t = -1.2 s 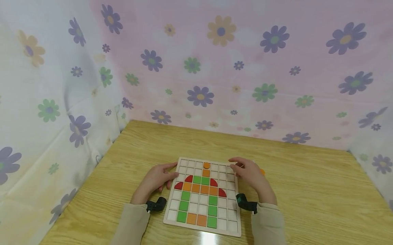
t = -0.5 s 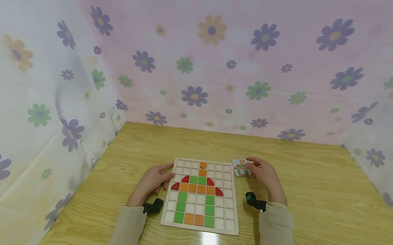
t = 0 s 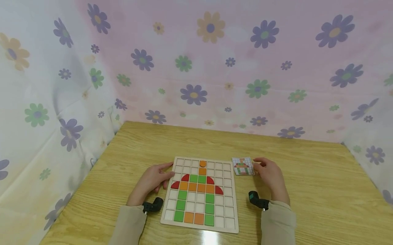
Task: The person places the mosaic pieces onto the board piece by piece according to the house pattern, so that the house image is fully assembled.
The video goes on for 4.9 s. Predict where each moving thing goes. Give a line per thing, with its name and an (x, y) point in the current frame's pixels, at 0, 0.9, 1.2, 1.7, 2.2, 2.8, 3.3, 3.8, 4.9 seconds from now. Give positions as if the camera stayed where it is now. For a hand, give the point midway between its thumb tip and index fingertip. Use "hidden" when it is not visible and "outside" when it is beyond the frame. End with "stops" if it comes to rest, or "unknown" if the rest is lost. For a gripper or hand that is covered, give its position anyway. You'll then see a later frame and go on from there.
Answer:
small orange mosaic piece: hidden (258, 167) (256, 163) (245, 160) (230, 161) (217, 163) (214, 165) stops
right hand: (258, 162) (261, 166) (260, 162) (248, 159) (233, 161) (220, 162) (217, 164) stops

